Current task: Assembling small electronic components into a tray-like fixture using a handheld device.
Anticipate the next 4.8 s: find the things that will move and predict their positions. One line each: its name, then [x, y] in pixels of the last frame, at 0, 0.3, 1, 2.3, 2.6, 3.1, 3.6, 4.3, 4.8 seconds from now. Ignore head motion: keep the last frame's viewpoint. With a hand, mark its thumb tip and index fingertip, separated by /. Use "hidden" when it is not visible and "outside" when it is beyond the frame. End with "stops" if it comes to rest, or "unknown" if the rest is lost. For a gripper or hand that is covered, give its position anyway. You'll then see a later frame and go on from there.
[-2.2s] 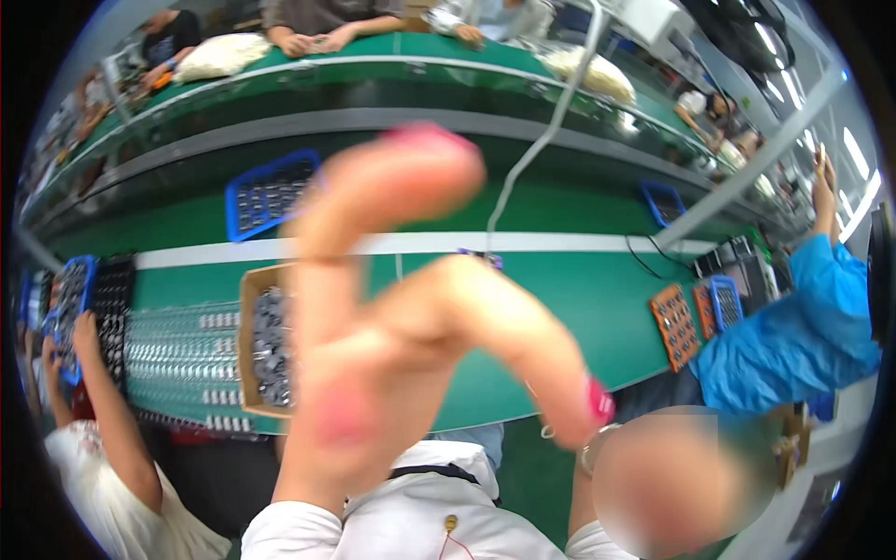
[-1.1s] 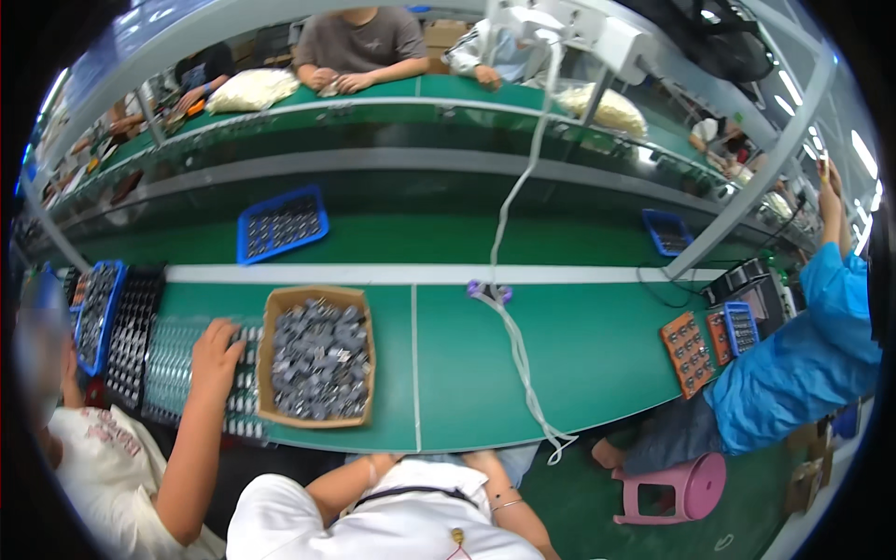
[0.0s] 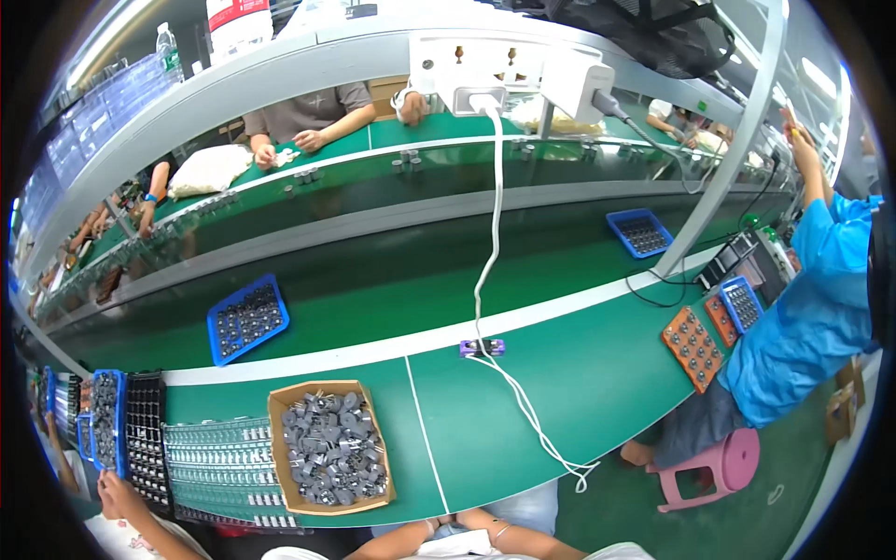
left hand: [179, 516]/[185, 518] [484, 490]/[489, 494] unknown
right hand: [448, 511]/[440, 503] [469, 496]/[463, 495] [468, 511]/[468, 507] [470, 510]/[472, 506] [475, 507]/[477, 504] [468, 494]/[470, 493] unknown

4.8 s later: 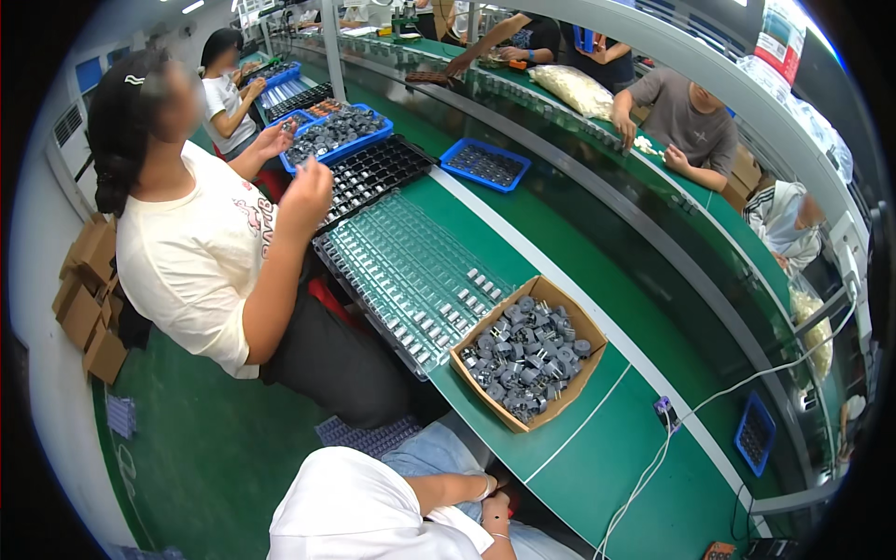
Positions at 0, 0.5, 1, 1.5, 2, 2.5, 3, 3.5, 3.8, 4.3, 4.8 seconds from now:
left hand: [491, 474]/[498, 479] [498, 474]/[494, 483] [500, 475]/[497, 485] [495, 477]/[490, 485] [484, 485]/[477, 490] [500, 495]/[494, 498] [495, 498]/[488, 500] [485, 500]/[478, 498] [498, 492]/[495, 490] [600, 467]/[602, 468] [665, 384]/[667, 378]
right hand: [484, 496]/[489, 487] [484, 494]/[490, 486] [486, 494]/[491, 490] [491, 487]/[495, 486] [496, 483]/[489, 486] [481, 490]/[485, 492] [475, 491]/[486, 491] [480, 479]/[488, 481] [488, 492]/[492, 492] [596, 467]/[618, 444] [649, 432]/[670, 419]

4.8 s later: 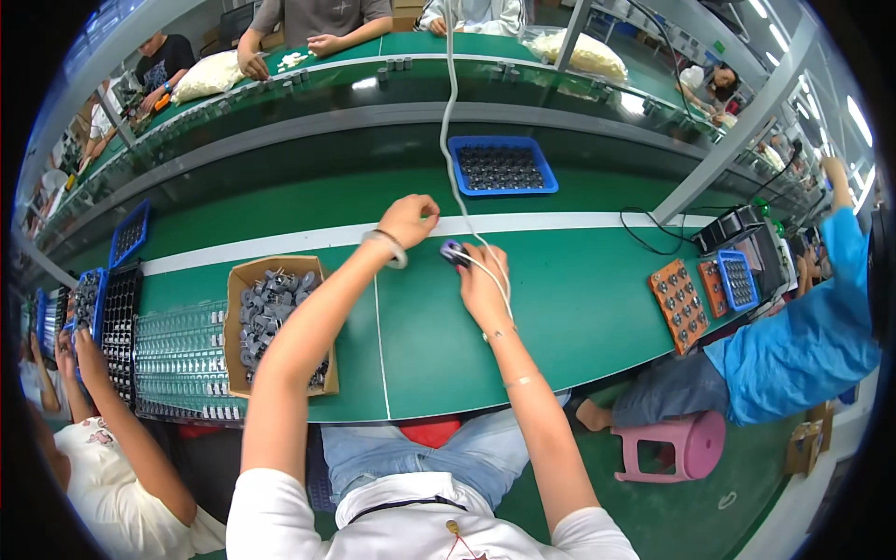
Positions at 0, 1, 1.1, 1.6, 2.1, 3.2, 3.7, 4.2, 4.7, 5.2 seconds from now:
purple and black corded tester: [456, 253] [523, 348] [525, 347] [526, 345] [471, 356] [557, 331] [483, 304] [479, 297] [500, 298] [483, 300]
blue plastic tray of round circuit boards: [501, 167] [482, 179] [483, 190] [475, 272] [460, 275] [453, 342] stops
small round circuit board: hidden hidden hidden hidden hidden [415, 302] [430, 303] [445, 304] hidden hidden
small round circuit board: hidden hidden hidden hidden hidden [432, 302] [433, 302] [433, 303] [433, 303] [460, 296]
left hand: [436, 220]/[434, 213] [442, 203]/[441, 205] [446, 221]/[445, 220] [455, 328]/[462, 334] [456, 210]/[450, 208] [405, 312]/[408, 299] [423, 316]/[422, 307] [432, 324]/[431, 311] [425, 311]/[420, 308] [453, 319]/[452, 309]
right hand: [466, 267]/[471, 241] [505, 359]/[529, 343] [506, 356]/[530, 341] [503, 354]/[525, 337] [461, 361]/[465, 350] [562, 354]/[564, 331] [481, 328]/[488, 294] [479, 321]/[491, 293] [497, 322]/[510, 298] [476, 324]/[486, 296]

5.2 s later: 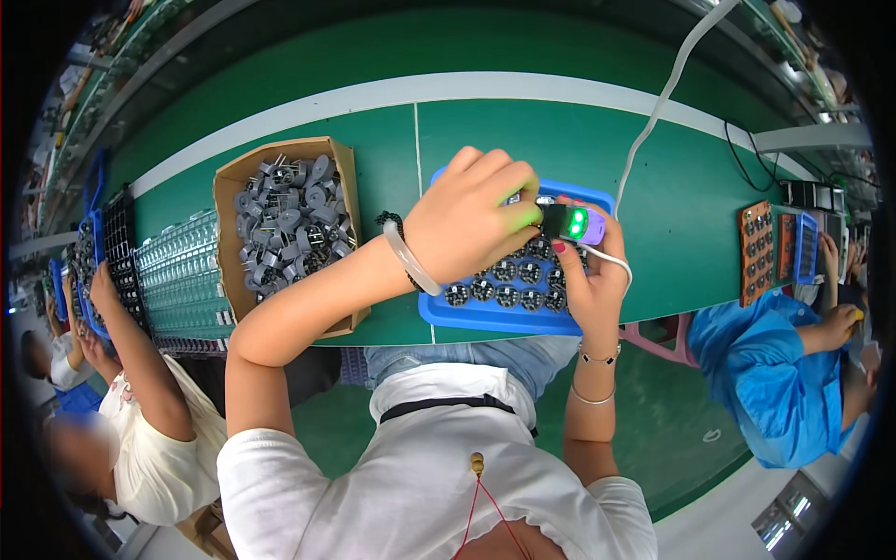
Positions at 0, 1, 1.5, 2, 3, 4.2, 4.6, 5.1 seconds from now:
purple and black corded tester: [574, 224] [597, 225] [640, 227] [617, 228] [644, 234] [657, 239] [641, 235] [638, 233]
small round circuit board: [531, 205] [554, 211] hidden hidden hidden hidden hidden hidden
small round circuit board: [588, 215] [588, 215] [588, 215] [588, 215] [588, 215] [588, 215] [599, 218] [613, 223]
left hand: [524, 234]/[526, 224] [527, 219]/[527, 213] [525, 213]/[521, 211] [539, 217]/[540, 210] [553, 216]/[554, 208] [561, 215]/[556, 208] [587, 222]/[586, 210] [603, 235]/[608, 225]
right hand: [552, 242]/[572, 206] [579, 240]/[600, 208] [618, 240]/[642, 215] [599, 242]/[622, 210] [628, 246]/[650, 219] [642, 251]/[666, 230] [630, 245]/[650, 221] [622, 243]/[644, 215]

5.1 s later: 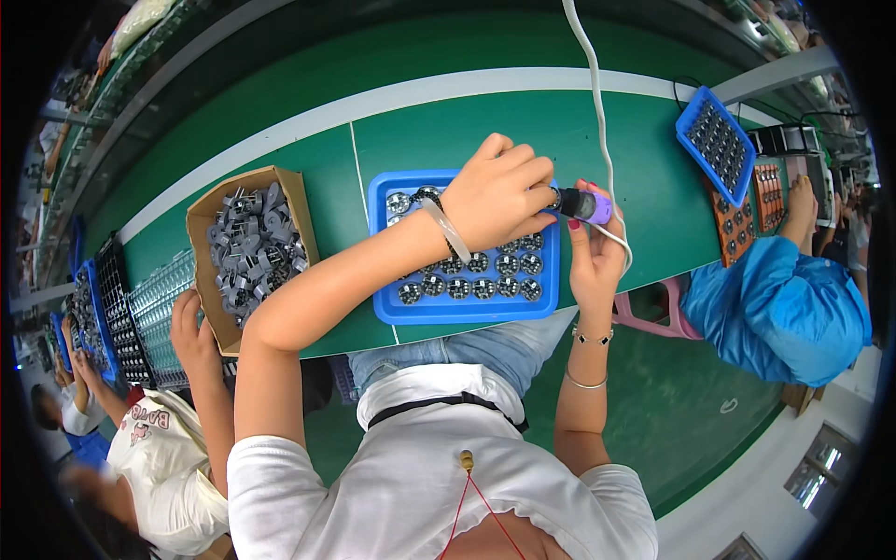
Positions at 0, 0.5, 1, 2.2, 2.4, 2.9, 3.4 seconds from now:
purple and black corded tester: [585, 206] [588, 206] [591, 214] [593, 217] [591, 212] [618, 215] [590, 227]
left hand: [545, 213]/[547, 202] [539, 213]/[547, 208] [541, 214]/[550, 207] [550, 218]/[555, 210] [546, 211]/[550, 203] [533, 207]/[529, 203] [528, 232]/[525, 224]
right hand: [571, 220]/[588, 187] [572, 219]/[589, 189] [575, 224]/[595, 192] [575, 227]/[599, 193] [577, 222]/[599, 192] [603, 228]/[622, 207] [577, 240]/[596, 205]

